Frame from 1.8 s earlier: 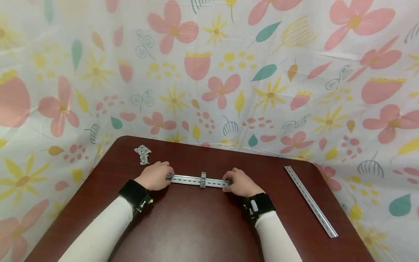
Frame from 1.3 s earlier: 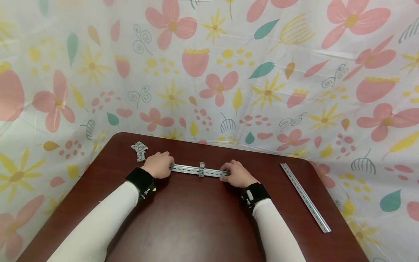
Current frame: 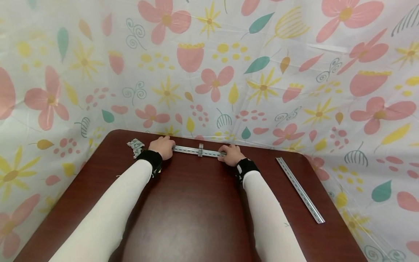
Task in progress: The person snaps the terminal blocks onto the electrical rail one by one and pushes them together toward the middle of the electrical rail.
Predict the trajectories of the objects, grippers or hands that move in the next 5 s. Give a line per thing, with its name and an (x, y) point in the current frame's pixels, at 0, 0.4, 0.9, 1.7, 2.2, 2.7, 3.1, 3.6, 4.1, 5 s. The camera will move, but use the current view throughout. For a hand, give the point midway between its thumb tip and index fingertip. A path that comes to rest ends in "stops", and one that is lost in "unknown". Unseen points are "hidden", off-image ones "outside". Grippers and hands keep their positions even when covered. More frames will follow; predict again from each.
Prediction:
left hand: (178, 149) (179, 148) (177, 147) (205, 163) (221, 176) (232, 183) (242, 191) (255, 198) (258, 198) (253, 194)
right hand: (225, 155) (225, 155) (230, 153) (249, 168) (264, 176) (282, 179) (297, 181) (301, 185) (305, 188) (304, 188)

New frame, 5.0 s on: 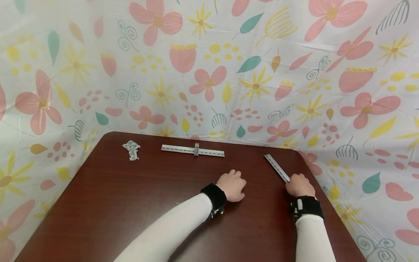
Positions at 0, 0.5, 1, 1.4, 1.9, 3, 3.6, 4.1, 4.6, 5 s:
slotted metal rail: (289, 181) (280, 179) (268, 178) (254, 177) (235, 176) (205, 182) (195, 183) (192, 186) stops
left hand: (249, 191) (240, 178) (234, 171) (230, 169) (224, 172) (201, 184) (187, 185) (178, 188) (172, 187) (170, 184)
right hand: (298, 183) (287, 182) (275, 181) (263, 180) (248, 179) (223, 184) (217, 185) stops

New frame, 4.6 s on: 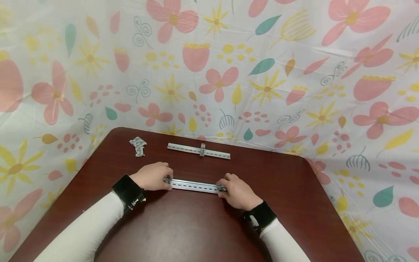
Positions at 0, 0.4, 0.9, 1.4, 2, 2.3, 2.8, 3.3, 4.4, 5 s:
gray terminal block: (139, 151) (139, 151) (140, 151) (140, 151) (140, 150) (140, 150) (143, 151) (160, 154) (187, 166) (191, 171)
left hand: (177, 187) (175, 183) (155, 159) (147, 157) (147, 160) (146, 158) (148, 160) (164, 162) (191, 171) (196, 175)
right hand: (224, 191) (225, 189) (225, 189) (225, 190) (225, 190) (225, 190) (225, 190) (223, 188) (204, 170) (201, 172)

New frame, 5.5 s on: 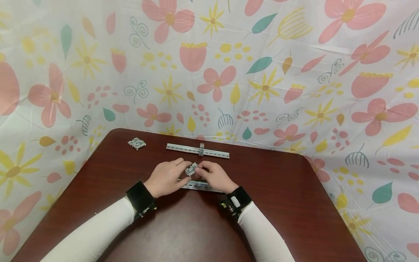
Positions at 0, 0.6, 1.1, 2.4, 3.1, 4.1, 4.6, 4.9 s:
gray terminal block: (191, 169) (195, 161) (193, 162) (193, 166) (195, 169) hidden hidden hidden
left hand: (197, 172) (198, 171) (196, 172) (194, 173) (194, 175) (189, 189) stops
right hand: (201, 172) (205, 165) (202, 165) (202, 167) (203, 172) (202, 178) (200, 181) (200, 183)

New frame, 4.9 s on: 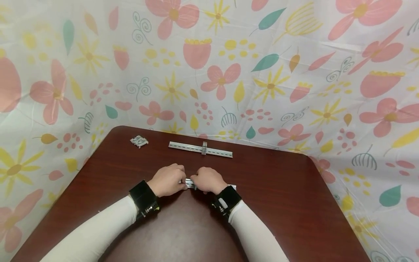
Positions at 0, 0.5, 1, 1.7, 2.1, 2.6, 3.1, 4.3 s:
left hand: (191, 189) (190, 188) (188, 188) (188, 188) (187, 182) (172, 155) (156, 143) (149, 148)

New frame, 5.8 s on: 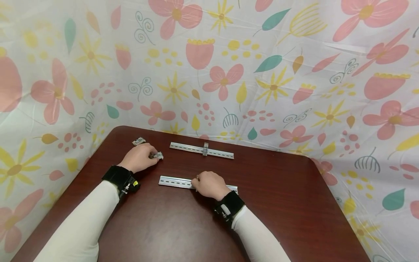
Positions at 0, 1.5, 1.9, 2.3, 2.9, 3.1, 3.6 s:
gray terminal block: (156, 156) (178, 158) (183, 162) (185, 162) (189, 161) (191, 158) (191, 156)
left hand: (163, 157) (186, 161) (190, 164) (193, 165) (194, 162) (194, 159) (193, 165)
right hand: (205, 185) (199, 169) (196, 169) (196, 169) (199, 167) (202, 164) (201, 163)

